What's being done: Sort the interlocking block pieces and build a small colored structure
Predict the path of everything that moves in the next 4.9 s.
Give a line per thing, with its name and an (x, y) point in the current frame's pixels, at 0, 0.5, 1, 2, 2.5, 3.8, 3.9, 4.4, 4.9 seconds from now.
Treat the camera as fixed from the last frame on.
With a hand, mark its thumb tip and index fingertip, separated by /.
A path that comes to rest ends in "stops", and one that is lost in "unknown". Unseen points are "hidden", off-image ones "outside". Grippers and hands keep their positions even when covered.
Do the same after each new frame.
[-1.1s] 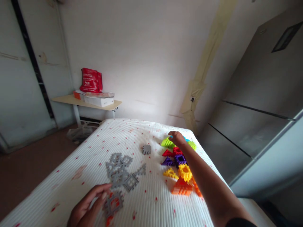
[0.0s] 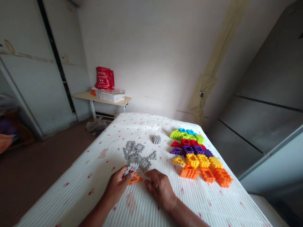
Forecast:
orange triangle block piece: (135, 179) (139, 184) (196, 168) (197, 170) (196, 171) hidden hidden hidden hidden
gray square block piece: (132, 169) (135, 170) (134, 170) (134, 170) (134, 170) (141, 182) (141, 183) (152, 148) (156, 149)
left hand: (135, 171)/(136, 171) (139, 173)/(139, 170) (135, 170)/(134, 170) (134, 169)/(134, 170) (134, 170)/(134, 170) (141, 174)/(137, 159) (142, 174)/(138, 159) (128, 164)/(128, 158) (129, 164)/(129, 159)
right hand: (148, 182)/(144, 178) (144, 186)/(140, 183) (195, 169)/(190, 166) (200, 168)/(195, 167) (201, 170)/(197, 167) (147, 196)/(143, 175) (146, 196)/(142, 177) (153, 153)/(155, 151) (156, 152)/(160, 150)

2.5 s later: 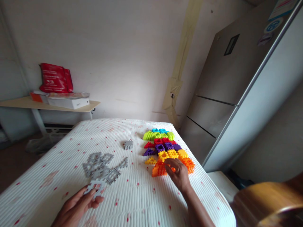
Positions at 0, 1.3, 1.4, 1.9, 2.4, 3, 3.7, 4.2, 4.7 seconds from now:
gray square block piece: (96, 189) (104, 200) (104, 201) (121, 156) (127, 156) stops
gray square block piece: (107, 158) (107, 158) (107, 158) (107, 158) (107, 158) (107, 158) (107, 159) (109, 161) (117, 155)
gray triangle block piece: (124, 163) (124, 163) (124, 163) hidden hidden hidden (114, 185) stops
left hand: (95, 188)/(97, 188) (102, 191)/(101, 173) (103, 190)/(101, 173) (85, 184)/(87, 175) (85, 184)/(88, 176) (85, 185)/(88, 177) (106, 165)/(109, 156) (109, 164)/(106, 160) (115, 160)/(117, 152)
right hand: (168, 165)/(165, 163) (112, 213)/(106, 190) (111, 214)/(106, 193) (121, 161)/(125, 158) (127, 158)/(131, 155) (120, 170)/(122, 169) (121, 185)/(116, 185) stops

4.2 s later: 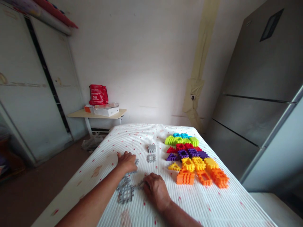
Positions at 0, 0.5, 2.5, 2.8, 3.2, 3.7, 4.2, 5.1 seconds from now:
gray square block piece: (136, 161) (143, 156) (151, 157) (151, 157) (151, 157) hidden hidden hidden
gray square block piece: hidden hidden (128, 156) (123, 156) (143, 149) (151, 155) stops
left hand: (137, 165)/(134, 160) (141, 162)/(143, 154) (129, 156)/(127, 153) (125, 150)/(123, 149) (144, 149)/(143, 150) (151, 152)/(150, 151) (151, 158)/(149, 154) (151, 160)/(150, 156)
right hand: (148, 185)/(144, 186) (148, 185)/(145, 186) (153, 191)/(148, 193) (156, 196)/(151, 197) stops

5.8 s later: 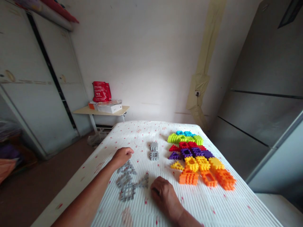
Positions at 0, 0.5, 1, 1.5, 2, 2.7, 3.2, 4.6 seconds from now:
gray triangle block piece: (130, 168) (128, 164) (145, 165) (151, 170) (152, 169) (152, 168) hidden hidden
gray triangle block piece: (144, 182) (144, 182) (144, 182) hidden hidden (143, 182) (152, 170) (152, 168)
left hand: (132, 155)/(134, 154) (123, 167)/(131, 160) (139, 165)/(146, 166) (145, 177)/(147, 173) (147, 173)/(147, 174) (138, 187)/(140, 186) (146, 180)/(146, 179) (144, 171)/(147, 175)
right hand: (156, 193)/(152, 197) (156, 192)/(152, 196) (156, 193)/(151, 196) (160, 184)/(153, 177) (159, 172)/(155, 174) (160, 174)/(155, 174) (153, 176)/(153, 177) (159, 170)/(155, 170)

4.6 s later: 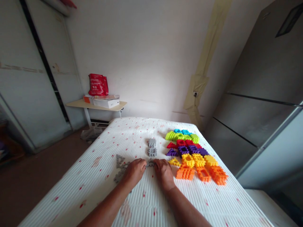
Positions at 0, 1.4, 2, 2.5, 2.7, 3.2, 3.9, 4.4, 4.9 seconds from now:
gray triangle block piece: (120, 161) (116, 158) (148, 161) (150, 163) (150, 162) (150, 163) (150, 163) (150, 163) hidden
gray triangle block piece: hidden (130, 167) hidden hidden hidden hidden (130, 166) (133, 160) (149, 160)
left hand: (142, 166)/(145, 169) (111, 163)/(117, 160) (145, 163)/(149, 155) (143, 166)/(150, 160) (143, 166)/(149, 161) (143, 167)/(150, 162) (126, 170)/(130, 162) (130, 164)/(134, 157) (146, 163)/(150, 157)

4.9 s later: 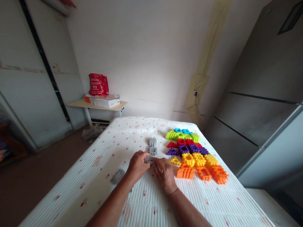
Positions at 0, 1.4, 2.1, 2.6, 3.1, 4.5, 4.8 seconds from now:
gray square block piece: (118, 177) (118, 177) (118, 177) (118, 177) (118, 177) (147, 166) (147, 155)
left hand: (147, 162)/(150, 156) (145, 165)/(146, 167) (145, 165)/(146, 166) (131, 163)/(139, 158) (109, 187)/(121, 172) (138, 172)/(146, 158) (137, 160)/(144, 148)
right hand: (155, 164)/(153, 160) (159, 164)/(155, 164) (159, 164)/(154, 164) (159, 166)/(153, 161) (156, 168)/(151, 165) (154, 168)/(153, 168) (159, 164)/(156, 164)

